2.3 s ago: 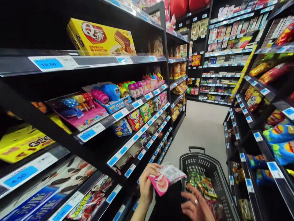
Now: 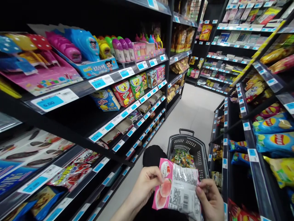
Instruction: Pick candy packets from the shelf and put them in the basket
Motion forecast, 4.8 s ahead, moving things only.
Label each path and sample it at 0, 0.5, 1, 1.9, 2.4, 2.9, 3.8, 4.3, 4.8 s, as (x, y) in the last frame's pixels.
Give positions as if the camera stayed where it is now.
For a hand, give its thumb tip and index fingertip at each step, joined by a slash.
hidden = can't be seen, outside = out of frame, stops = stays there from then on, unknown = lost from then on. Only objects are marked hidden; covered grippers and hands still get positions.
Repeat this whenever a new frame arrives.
pink peach QQ gummy candy packet: (177, 188) (175, 184) (171, 172) (153, 165) (158, 163) (153, 159) (172, 163) (171, 171) (165, 167)
left hand: (164, 183)/(162, 184) (159, 184)/(167, 177) (157, 161)/(152, 175) (135, 158)/(149, 152) (149, 153)/(148, 145) (151, 163)/(154, 149) (163, 173)/(168, 172) (152, 168)/(157, 163) (152, 161)/(150, 153)

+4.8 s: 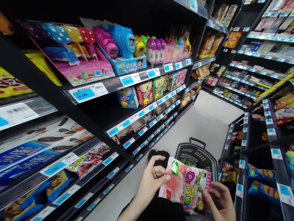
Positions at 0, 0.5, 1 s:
pink peach QQ gummy candy packet: (185, 184) (184, 187) (182, 192)
left hand: (172, 175)/(168, 163) (171, 168)/(167, 178) (163, 167)/(161, 180)
right hand: (207, 189)/(211, 180) (200, 189)/(196, 186) (199, 193)/(195, 198)

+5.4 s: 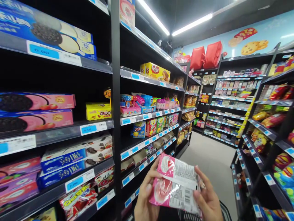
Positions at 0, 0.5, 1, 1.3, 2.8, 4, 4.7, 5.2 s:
pink peach QQ gummy candy packet: (176, 184) (182, 212) (184, 207) (185, 209) (186, 209) (192, 213) (193, 213) (190, 212)
left hand: (151, 186)/(160, 179) (176, 216)/(176, 208) (177, 203)/(177, 206) (178, 199)/(175, 205) (173, 189)/(173, 193) (179, 197)/(186, 207) (177, 191)/(184, 196) (175, 189)/(180, 199)

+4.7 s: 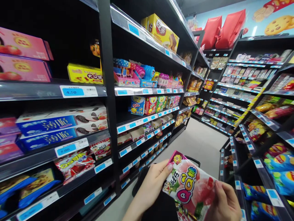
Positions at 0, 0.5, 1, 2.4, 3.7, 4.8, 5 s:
pink peach QQ gummy candy packet: (189, 186) (186, 185) (178, 171) (185, 173) (194, 171) (188, 165) (191, 167)
left hand: (175, 165)/(182, 171) (173, 163)/(177, 173) (164, 155)/(168, 158) (188, 182)/(189, 164) (189, 180)/(186, 157) (187, 185)/(185, 170) (188, 179)/(187, 172)
right hand: (216, 181)/(216, 185) (212, 177)/(209, 185) (200, 183)/(194, 189) (206, 173)/(200, 173) (197, 175)/(195, 165) (190, 176)/(192, 166) (190, 178)/(193, 169)

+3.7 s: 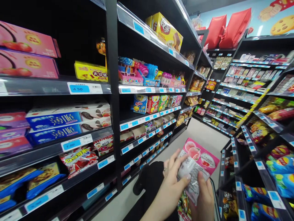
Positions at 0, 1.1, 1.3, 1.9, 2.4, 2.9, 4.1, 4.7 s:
pink peach QQ gummy candy packet: (195, 169) (190, 164) (192, 165) (194, 168) (183, 169) (175, 171) (186, 161) (203, 178)
left hand: (191, 177)/(188, 155) (189, 182)/(187, 167) (190, 176)/(189, 170) (191, 182)/(191, 174) (187, 176)/(185, 167) (178, 161)/(175, 159) (181, 168)/(185, 158) (192, 177)/(200, 181)
right hand: (199, 174)/(196, 164) (192, 173)/(193, 164) (192, 176)/(194, 167) (191, 183)/(195, 171) (181, 188)/(187, 170) (176, 190)/(179, 171) (199, 174)/(202, 164) (220, 177)/(220, 176)

